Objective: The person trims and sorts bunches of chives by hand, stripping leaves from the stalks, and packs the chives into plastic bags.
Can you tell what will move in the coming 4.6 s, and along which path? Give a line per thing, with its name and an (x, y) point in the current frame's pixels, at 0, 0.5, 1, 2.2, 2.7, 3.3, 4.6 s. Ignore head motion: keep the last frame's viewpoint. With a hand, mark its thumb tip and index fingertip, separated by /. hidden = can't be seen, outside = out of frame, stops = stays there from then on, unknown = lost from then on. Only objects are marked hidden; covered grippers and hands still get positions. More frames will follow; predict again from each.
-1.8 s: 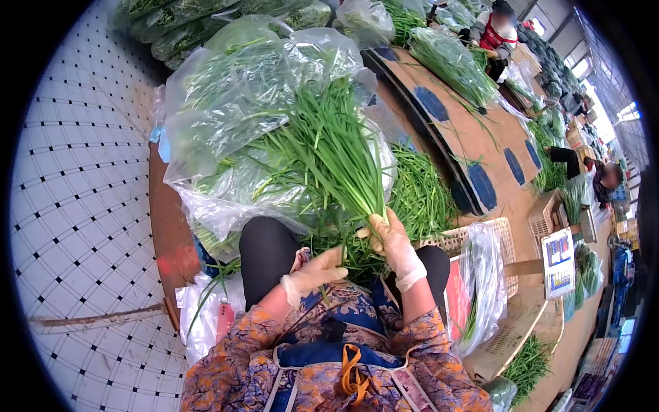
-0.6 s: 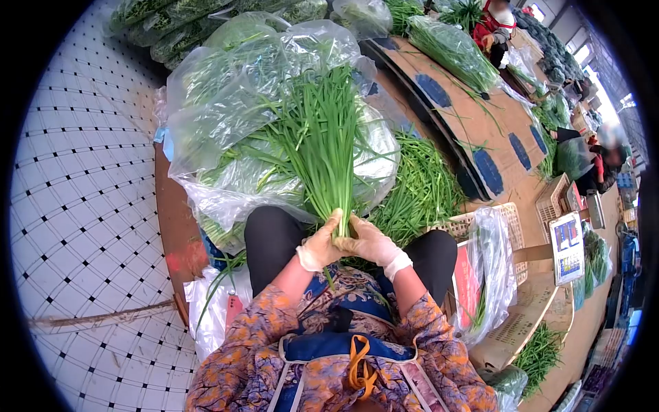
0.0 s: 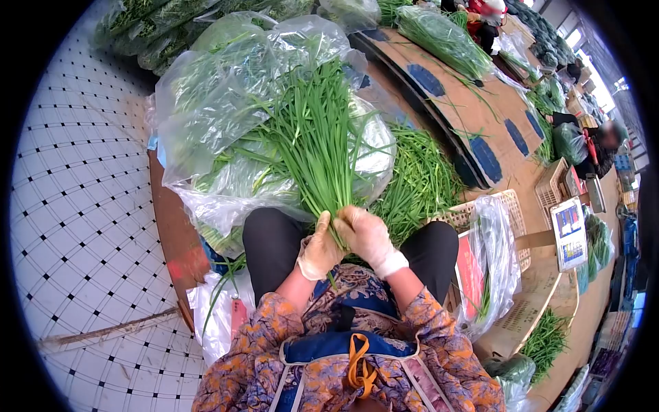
bunch of green chives: (320, 152) (320, 158) (319, 154) (322, 157) (319, 158) (306, 173) (299, 178)
left hand: (326, 220)/(345, 214) (323, 215)/(343, 214) (330, 216)/(342, 216) (335, 221)/(354, 216) (308, 213)/(332, 201) (314, 213)/(334, 206) (313, 214)/(334, 212)
right hand: (337, 224)/(340, 218) (362, 208)/(362, 212) (357, 234)/(355, 230) (325, 246)/(321, 242) (336, 214)/(348, 192) (352, 221)/(352, 197) (405, 200)/(414, 186)

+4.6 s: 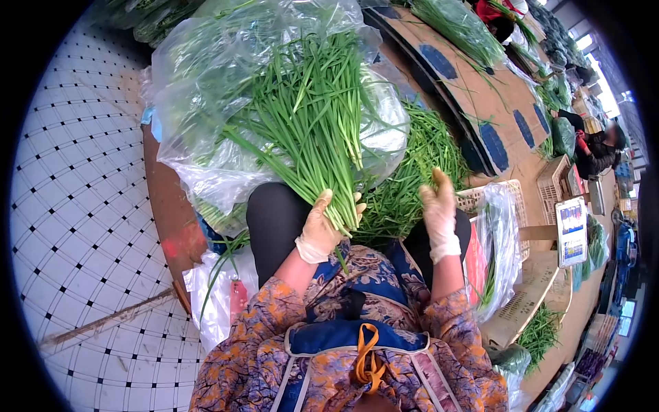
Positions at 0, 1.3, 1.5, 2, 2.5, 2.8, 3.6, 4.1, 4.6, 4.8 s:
bunch of green chives: (312, 152) (310, 151) (310, 152) (311, 153) (311, 151) (312, 153) (305, 159) (294, 126) (347, 136) (423, 166)
left hand: (326, 192)/(348, 191) (323, 191)/(347, 187) (318, 195)/(339, 190) (326, 194)/(346, 191) (322, 193)/(338, 191) (325, 195)/(340, 193) (334, 200)/(342, 198) (329, 195)/(333, 189) (363, 228)/(356, 217) (390, 253)/(385, 216)
right hand: (425, 183)/(434, 169) (413, 180)/(413, 162) (336, 198)/(346, 196) (358, 222)/(363, 227) (330, 207)/(342, 200) (339, 219)/(339, 220) (351, 218)/(359, 213) (380, 220)/(384, 204) (377, 221)/(367, 187) (398, 199)/(393, 187)

